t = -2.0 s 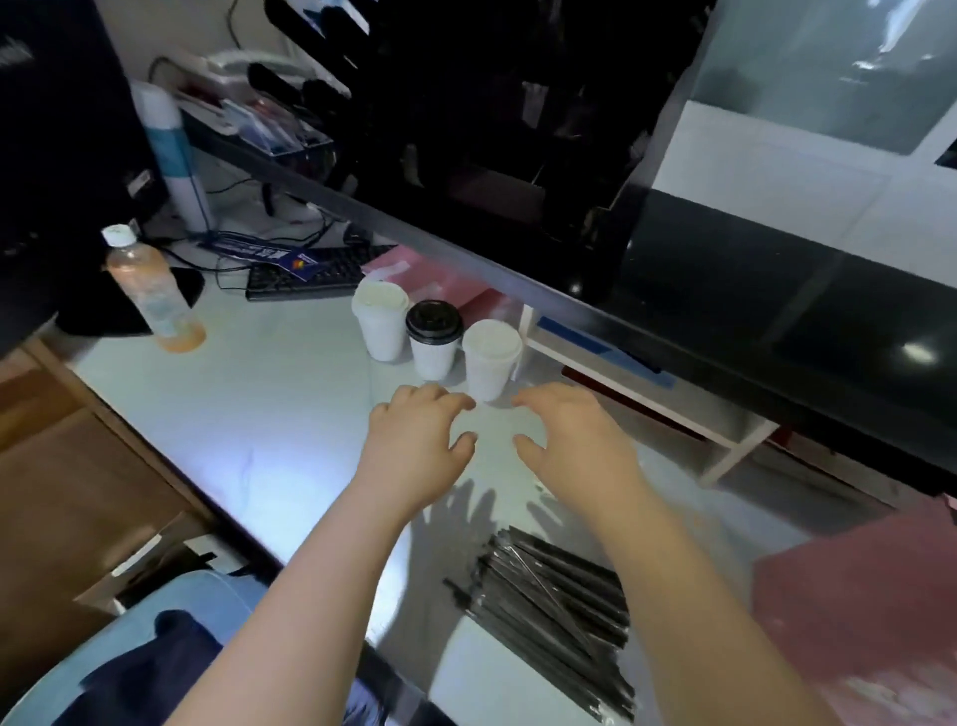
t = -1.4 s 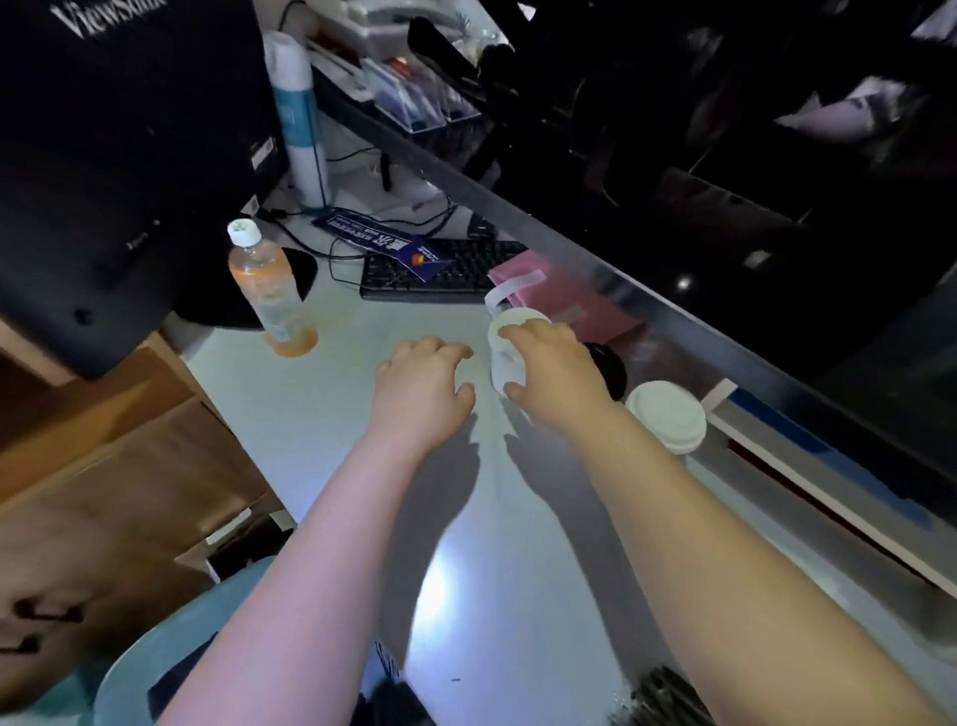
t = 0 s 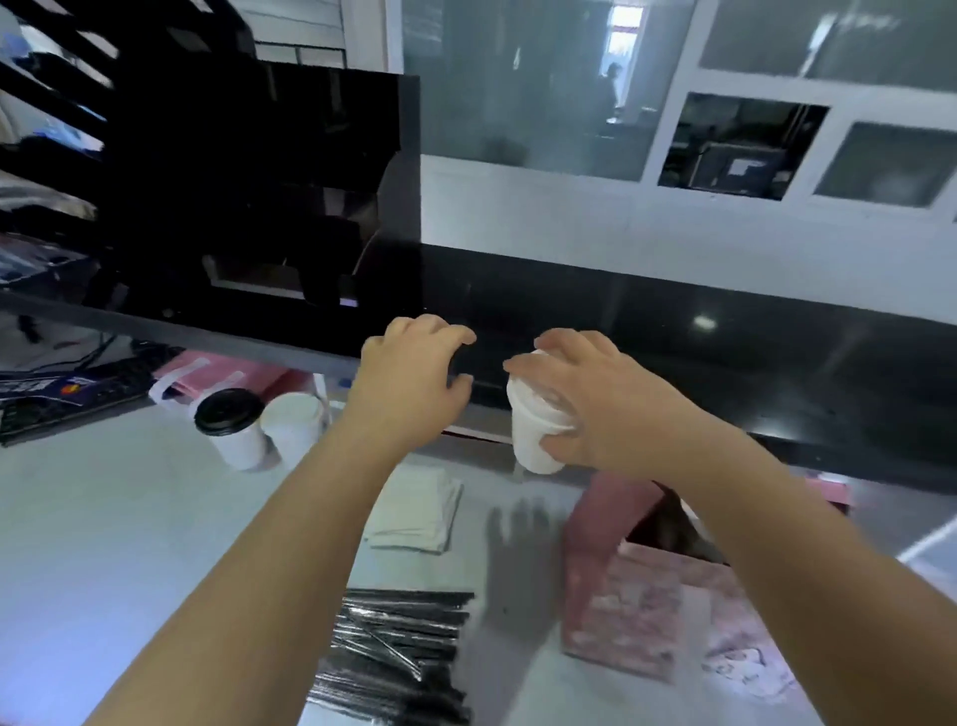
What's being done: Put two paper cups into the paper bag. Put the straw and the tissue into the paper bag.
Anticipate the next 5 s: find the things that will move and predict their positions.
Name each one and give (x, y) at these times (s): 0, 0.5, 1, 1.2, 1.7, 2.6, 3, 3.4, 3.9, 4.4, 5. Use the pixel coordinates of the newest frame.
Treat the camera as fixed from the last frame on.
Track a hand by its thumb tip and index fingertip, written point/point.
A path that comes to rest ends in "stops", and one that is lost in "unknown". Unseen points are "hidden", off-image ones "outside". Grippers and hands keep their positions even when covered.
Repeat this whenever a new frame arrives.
white paper cup with white lid: (538, 422) (836, 470) (910, 560) (900, 562) (842, 552) (771, 556) (797, 585) (797, 585) (797, 585) hidden hidden
pink cat-print bag with white handles: (673, 591) (673, 591) (673, 591) (673, 589) (672, 599) (679, 585) (685, 590) (694, 591) (704, 582) stops
left hand: (467, 371)/(471, 329) (656, 436)/(665, 395) (742, 544)/(758, 531) (748, 561)/(771, 474) (725, 626)/(766, 460) (730, 623)/(749, 449) (735, 646)/(753, 459) (740, 646)/(766, 464) (733, 495)/(751, 446) (515, 490)/(519, 449) (319, 686)/(333, 646)
right hand: (547, 438)/(505, 361) (769, 477)/(765, 371) (815, 565)/(816, 459) (800, 588)/(797, 482) (780, 576)/(752, 494) (723, 591)/(704, 519) (692, 605)/(699, 532) (696, 599)/(704, 529) (768, 524)/(746, 483) (558, 511)/(543, 473) (408, 662)/(408, 642)

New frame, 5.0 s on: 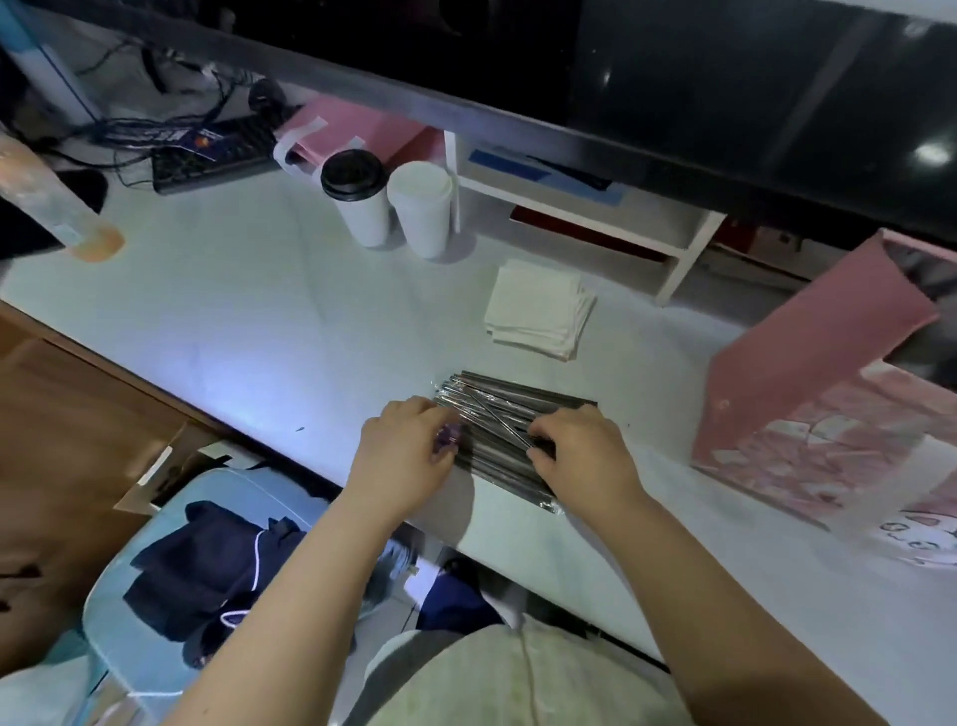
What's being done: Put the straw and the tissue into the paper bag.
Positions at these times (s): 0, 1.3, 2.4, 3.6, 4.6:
wrapped black straws: hidden (505, 392) outside (956, 358) hidden
pink cat-print bag with white handles: (845, 419) (845, 419) (845, 419) (850, 443) (843, 439)
left hand: (449, 444)/(461, 415) (418, 405)/(434, 381) outside (927, 414)/outside (774, 254)/(803, 209)
right hand: (530, 444)/(530, 428) (518, 411)/(522, 419) outside outside/(935, 374) (839, 283)/(832, 231)

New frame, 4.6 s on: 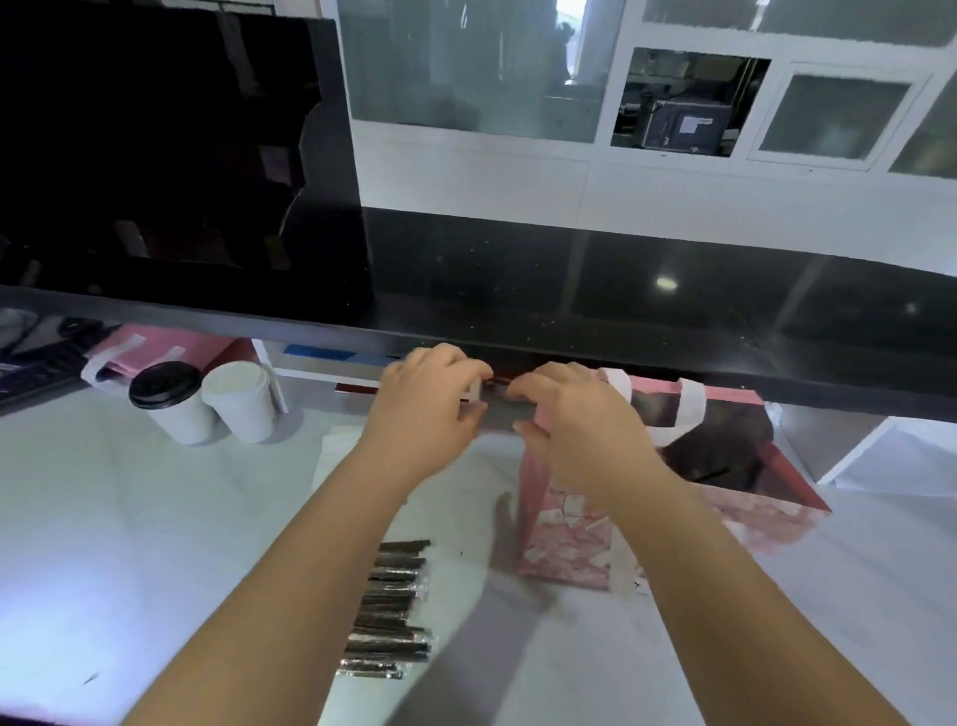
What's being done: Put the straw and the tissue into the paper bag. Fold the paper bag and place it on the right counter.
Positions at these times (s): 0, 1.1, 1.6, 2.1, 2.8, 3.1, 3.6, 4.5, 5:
white tissue: (338, 454) (338, 454) (340, 422) (478, 315) (722, 407) (694, 436) (674, 472) hidden hidden
pink cat-print bag with white handles: (673, 494) (673, 494) (673, 494) (673, 494) (627, 518) (620, 519) (613, 520) (599, 515) (561, 528)
left hand: (480, 397)/(489, 365) (295, 471)/(304, 455) (295, 433)/(305, 409) (411, 315)/(420, 279) (625, 432)/(632, 395) (631, 463)/(644, 354) (647, 452)/(655, 349) (542, 484)/(546, 464) (505, 508)/(501, 482)
right hand: (514, 410)/(502, 378) (370, 452)/(365, 439) (357, 418)/(348, 416) (506, 291)/(492, 283) (747, 394)/(744, 380) (711, 421)/(708, 411) (702, 427)/(688, 412) (759, 514)/(752, 503) (677, 563)/(681, 538)

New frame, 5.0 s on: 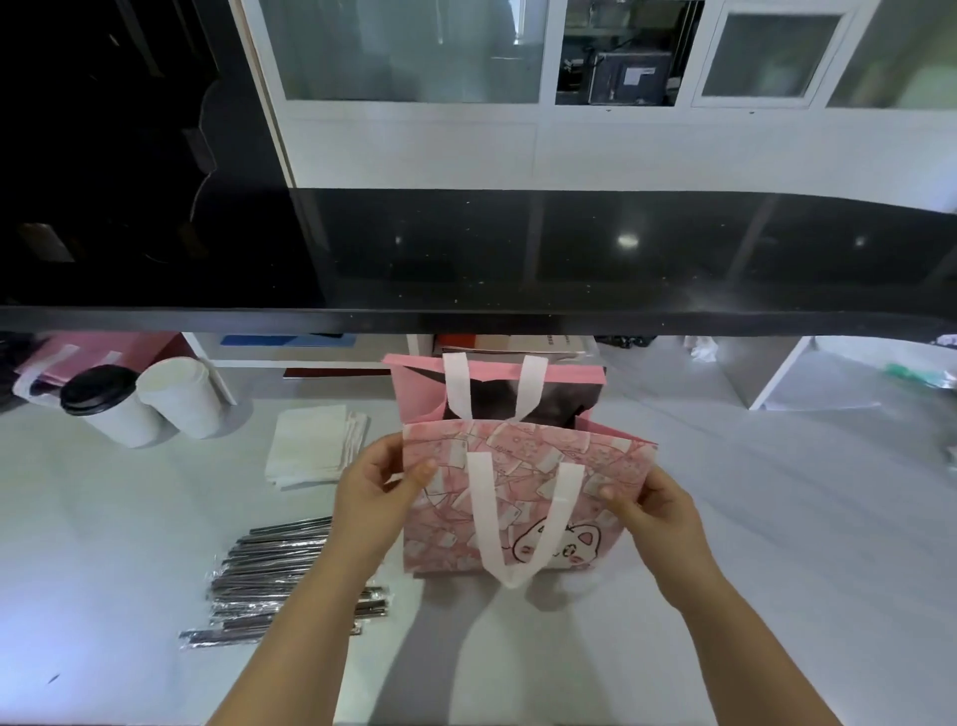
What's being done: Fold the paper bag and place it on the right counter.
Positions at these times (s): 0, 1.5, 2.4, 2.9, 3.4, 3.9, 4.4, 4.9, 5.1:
left hand: (434, 462)/(426, 437) (423, 409)/(425, 416) (427, 404)/(415, 389) (426, 404)/(415, 388) (421, 409)/(414, 390) (413, 408)/(413, 395) (413, 410)/(413, 399) (412, 421)/(409, 404) (424, 414)/(409, 399)
right hand: (599, 491)/(599, 467) (588, 413)/(592, 425) (546, 421)/(536, 388) (544, 374)/(530, 366) (603, 474)/(591, 453) (585, 411)/(573, 405) (590, 409)/(606, 410) (584, 425)/(584, 409) (581, 419)/(584, 395)

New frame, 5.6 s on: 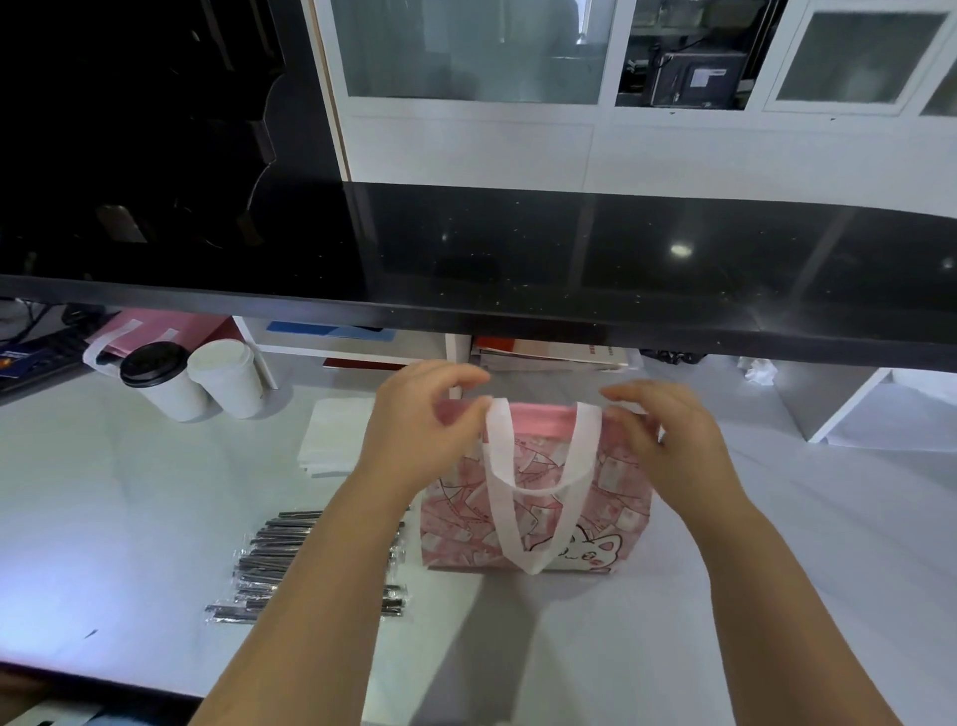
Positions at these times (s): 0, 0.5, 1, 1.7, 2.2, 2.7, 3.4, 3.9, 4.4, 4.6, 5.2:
pink cat-print bag with white handles: (534, 488) (536, 492) (531, 487) (541, 467) (548, 453) (604, 440) outside hidden hidden hidden hidden
left hand: (488, 397)/(489, 378) (527, 423)/(531, 422) (474, 405)/(471, 408) (441, 392)/(461, 380) (453, 464)/(446, 436) (498, 454)/(512, 437) outside unknown
right hand: (614, 413)/(603, 392) (555, 428)/(556, 430) (604, 427)/(596, 427) (654, 430)/(636, 416) (634, 492)/(670, 456) (675, 518)/(682, 507) unknown

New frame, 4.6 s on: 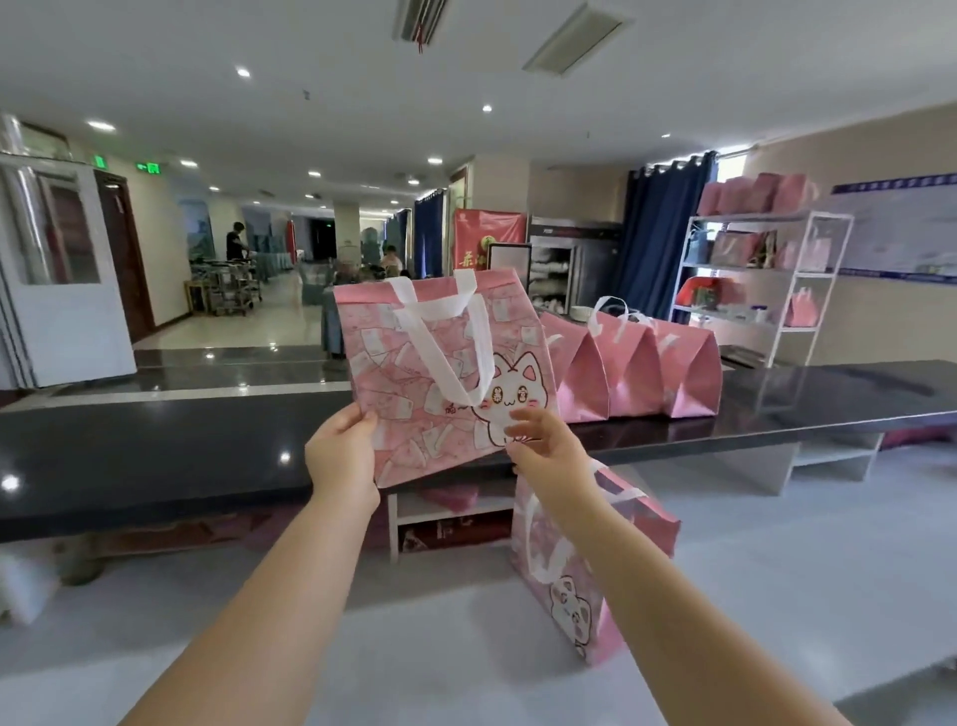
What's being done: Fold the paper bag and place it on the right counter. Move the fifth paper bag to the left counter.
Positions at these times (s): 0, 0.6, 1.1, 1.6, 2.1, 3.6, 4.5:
pink cat-print bag with white handles: (447, 377) (469, 370) (498, 385) (511, 384) (511, 375) stops
pink cat-print bag with white handles: (591, 561) (591, 561) (591, 561) (591, 561) (591, 561) (584, 560) (466, 585)
left hand: (375, 414)/(370, 396) (439, 393)/(441, 383) (509, 409)/(502, 402) (491, 409)/(481, 399) (493, 405)/(495, 403) (521, 481)/(522, 467) (396, 554)/(398, 544)
right hand: (510, 444)/(509, 414) (486, 421)/(478, 396) (525, 415)/(518, 396) (548, 405)/(546, 405) (551, 403)/(551, 410) (636, 580)/(642, 549) (545, 564)/(541, 543)

